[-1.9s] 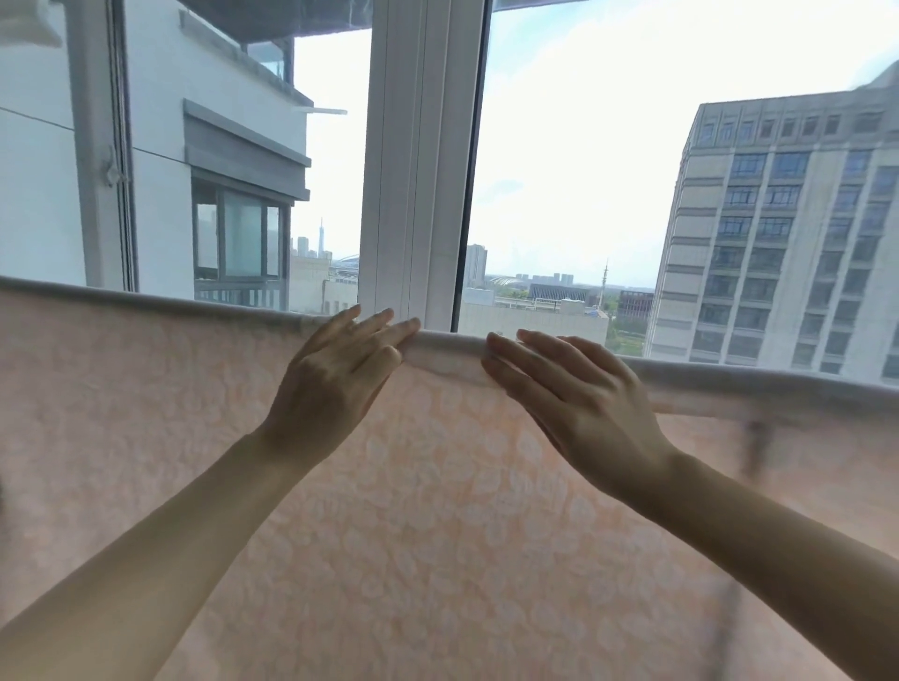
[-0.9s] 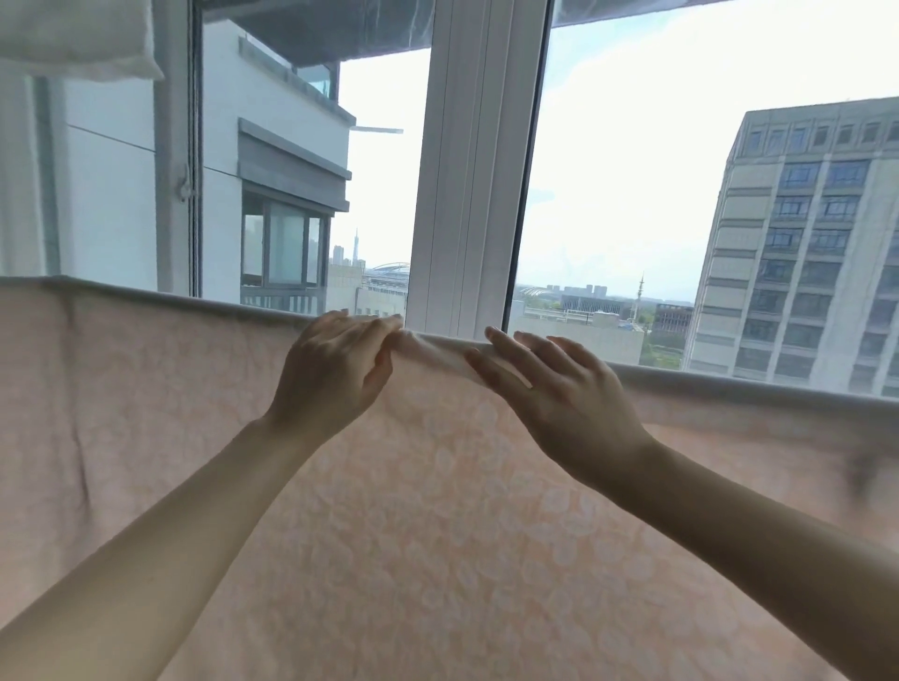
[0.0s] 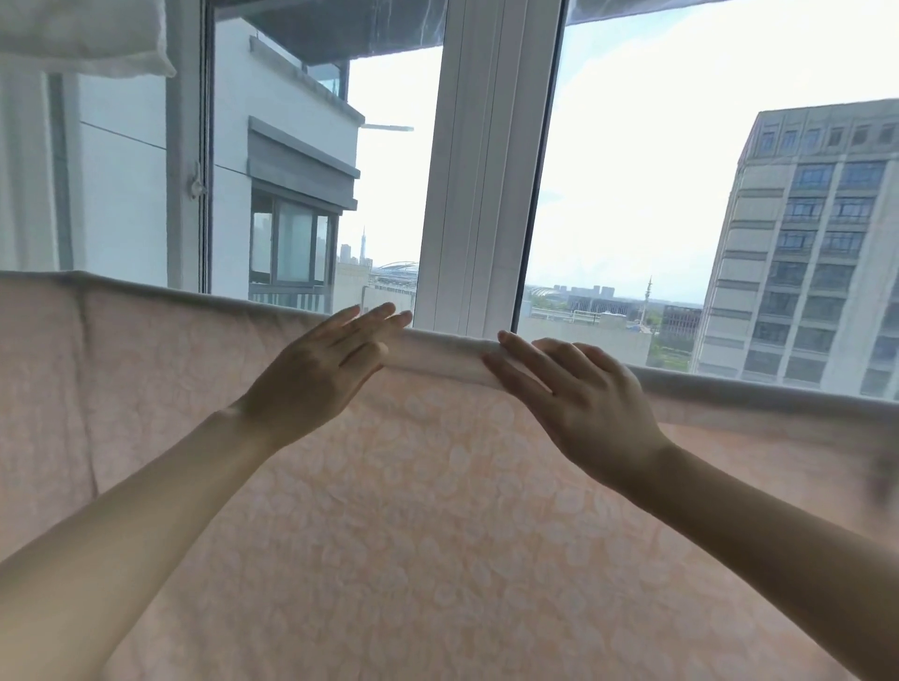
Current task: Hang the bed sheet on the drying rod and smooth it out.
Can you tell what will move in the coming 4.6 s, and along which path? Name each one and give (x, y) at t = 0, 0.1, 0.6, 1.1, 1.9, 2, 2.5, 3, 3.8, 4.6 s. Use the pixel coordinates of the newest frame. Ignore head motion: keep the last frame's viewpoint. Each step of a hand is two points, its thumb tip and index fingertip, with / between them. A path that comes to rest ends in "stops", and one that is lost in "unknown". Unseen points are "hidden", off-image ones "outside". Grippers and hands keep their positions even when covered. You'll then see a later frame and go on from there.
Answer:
peach leaf-patterned bed sheet: (471, 506) (468, 512) (443, 502) (373, 488) (362, 472) (363, 474) (356, 461) (301, 451) (273, 442) (236, 426)
left hand: (379, 370)/(380, 360) (379, 373)/(380, 359) (375, 364)/(368, 355) (369, 354)/(358, 344) (292, 355)/(300, 347) (295, 353)/(301, 342) (309, 343)/(301, 336) (300, 335)/(297, 326) (234, 329)/(240, 318) (227, 315)/(236, 304)
right hand: (542, 383)/(501, 346) (535, 385)/(499, 345) (455, 388)/(451, 331) (394, 351)/(382, 309) (409, 370)/(375, 332) (386, 369)/(376, 330) (339, 346)/(330, 304) (333, 338)/(321, 300) (331, 337)/(312, 309) (265, 334)/(256, 287)

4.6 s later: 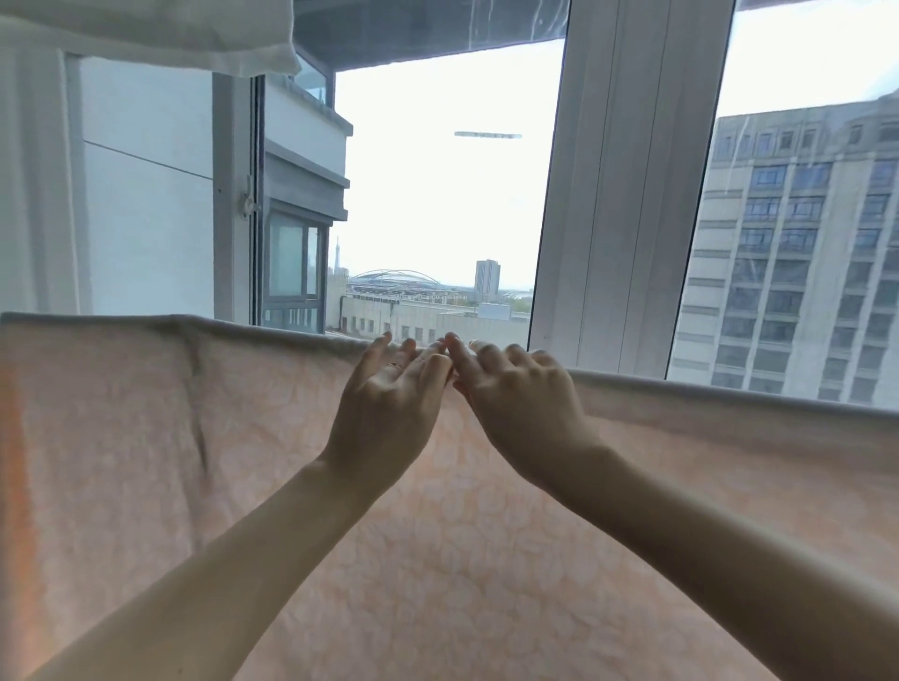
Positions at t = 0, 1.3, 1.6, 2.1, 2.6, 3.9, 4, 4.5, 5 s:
peach leaf-patterned bed sheet: (471, 520) (457, 514) (452, 511) (406, 500) (362, 487) (283, 478) (278, 477) (273, 474) (278, 460)
left hand: (445, 373)/(439, 356) (362, 388)/(364, 381) (364, 390)/(365, 381) (351, 373)/(348, 362) (294, 352)/(299, 338) (266, 343)/(267, 328) (261, 343)/(265, 331) (232, 316)/(243, 313) (232, 316)/(235, 323)
right hand: (470, 391)/(460, 334) (477, 419)/(457, 366) (448, 413)/(421, 344) (403, 376)/(384, 329) (402, 385)/(370, 342) (294, 363)/(297, 337) (294, 361)/(304, 325) (300, 358)/(270, 314) (302, 360)/(271, 318)

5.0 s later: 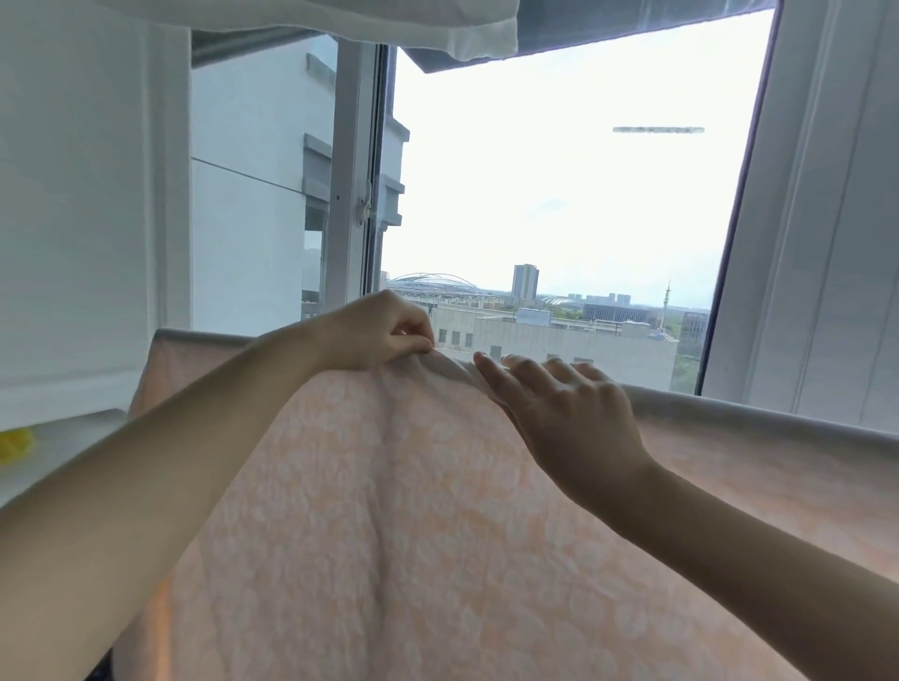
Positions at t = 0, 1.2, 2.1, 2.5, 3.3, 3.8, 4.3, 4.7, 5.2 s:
peach leaf-patterned bed sheet: (506, 531) (470, 516) (417, 491) (403, 485) (371, 479) (352, 481) (339, 485) (324, 483) (320, 473)
left hand: (431, 344)/(433, 353) (384, 376)/(381, 361) (342, 344)/(345, 350) (308, 372)/(307, 366) (309, 362)/(302, 356) (246, 345)/(263, 330) (226, 373)/(234, 364) (228, 364)/(232, 363) (231, 359)/(235, 351)
right hand: (517, 402)/(490, 351) (448, 406)/(436, 347) (445, 376)/(403, 338) (432, 378)/(392, 336) (356, 376)/(345, 328) (348, 369)/(316, 333) (350, 371)/(315, 337) (287, 385)/(296, 341) (274, 362)/(255, 329)

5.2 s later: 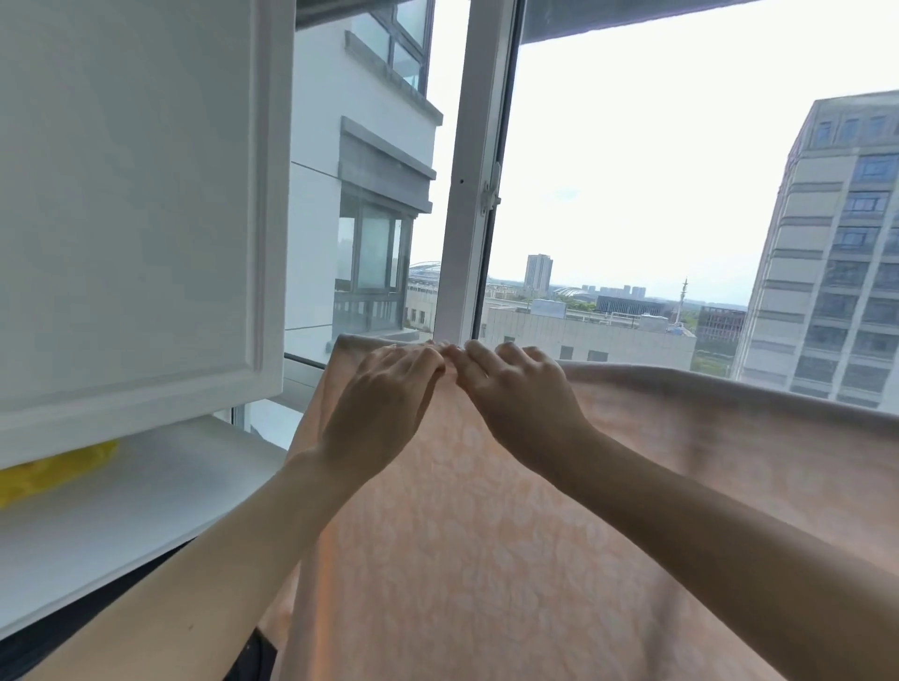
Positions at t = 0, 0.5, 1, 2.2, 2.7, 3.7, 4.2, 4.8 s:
peach leaf-patterned bed sheet: (576, 534) (559, 509) (521, 513) (486, 492) (477, 489) (480, 485) (473, 492) (474, 499)
left hand: (438, 380)/(438, 370) (377, 354)/(379, 344) (346, 374)/(362, 352) (368, 363)/(368, 344) (351, 328)/(355, 320) (346, 348)/(350, 351) (310, 351)/(309, 356) (333, 409)/(330, 402)
right hand: (481, 383)/(457, 343) (481, 394)/(456, 352) (452, 371)/(453, 339) (384, 378)/(387, 336) (397, 361)/(375, 333) (394, 366)/(371, 334) (393, 371)/(361, 340) (356, 329)/(370, 339)

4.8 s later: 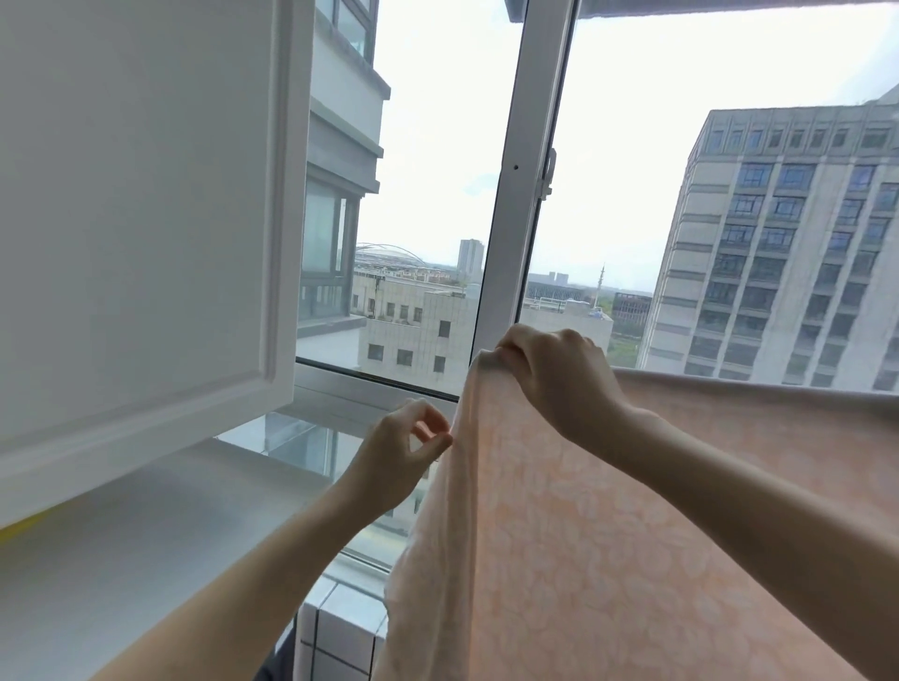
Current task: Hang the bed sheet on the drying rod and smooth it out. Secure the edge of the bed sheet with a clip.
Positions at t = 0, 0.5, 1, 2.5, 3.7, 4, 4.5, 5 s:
peach leaf-patterned bed sheet: (653, 534) (637, 553) (640, 547) (693, 578) stops
left hand: (456, 436)/(450, 428) (414, 407)/(407, 419) (416, 549)/(415, 530) unknown
right hand: (500, 343)/(506, 353) (502, 347)/(503, 353) (458, 468)/(463, 448) outside outside outside outside outside

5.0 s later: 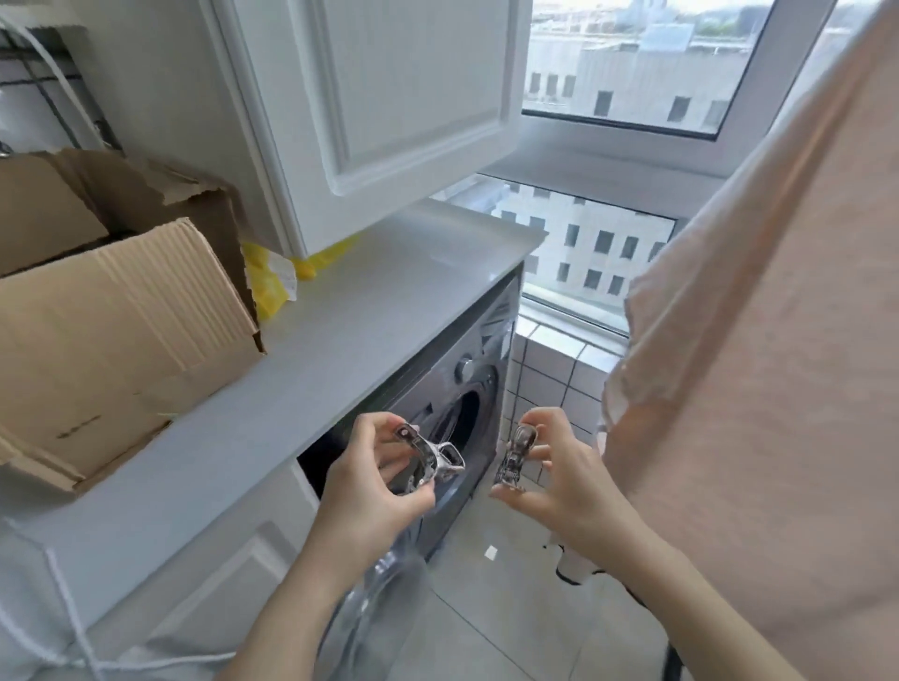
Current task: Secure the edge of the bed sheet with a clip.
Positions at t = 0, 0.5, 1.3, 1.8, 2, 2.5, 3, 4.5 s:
metal spring clip: (431, 456) (690, 454) outside outside outside outside outside outside
metal spring clip: (515, 456) (892, 520) outside outside outside outside outside outside
left hand: (432, 489)/(413, 431) (667, 495)/(669, 414) outside outside outside outside outside outside
right hand: (492, 491)/(519, 433) (753, 524)/(796, 443) outside outside outside outside outside outside

